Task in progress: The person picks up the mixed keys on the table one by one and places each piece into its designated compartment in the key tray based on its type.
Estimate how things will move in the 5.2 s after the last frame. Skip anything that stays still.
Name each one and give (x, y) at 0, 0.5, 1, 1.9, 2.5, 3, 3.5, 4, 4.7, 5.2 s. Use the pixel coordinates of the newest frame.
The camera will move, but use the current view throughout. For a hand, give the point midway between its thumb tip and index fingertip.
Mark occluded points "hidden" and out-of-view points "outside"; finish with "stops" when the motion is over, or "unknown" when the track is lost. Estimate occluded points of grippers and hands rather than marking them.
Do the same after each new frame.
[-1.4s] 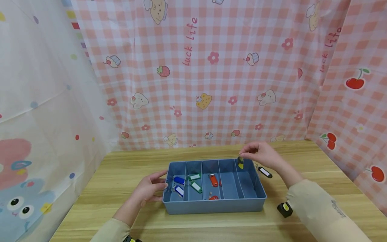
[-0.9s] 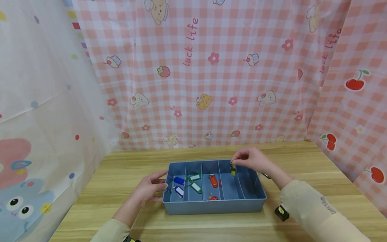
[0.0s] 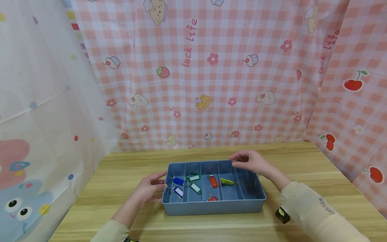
right hand: (229, 160) (232, 161) (242, 158) (254, 155) (255, 158) (253, 162) (253, 164) (253, 165) (253, 166) (256, 163)

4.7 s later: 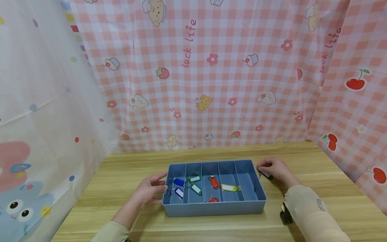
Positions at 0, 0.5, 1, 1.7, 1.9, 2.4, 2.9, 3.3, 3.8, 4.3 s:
key with black tag: (265, 173) (266, 173) (266, 170) (267, 162) (266, 160) (261, 160) (257, 161) (254, 165) (251, 172) (252, 175)
right hand: (254, 166) (257, 163) (259, 158) (260, 150) (260, 149) (255, 147) (251, 149) (248, 153) (245, 161) (246, 164)

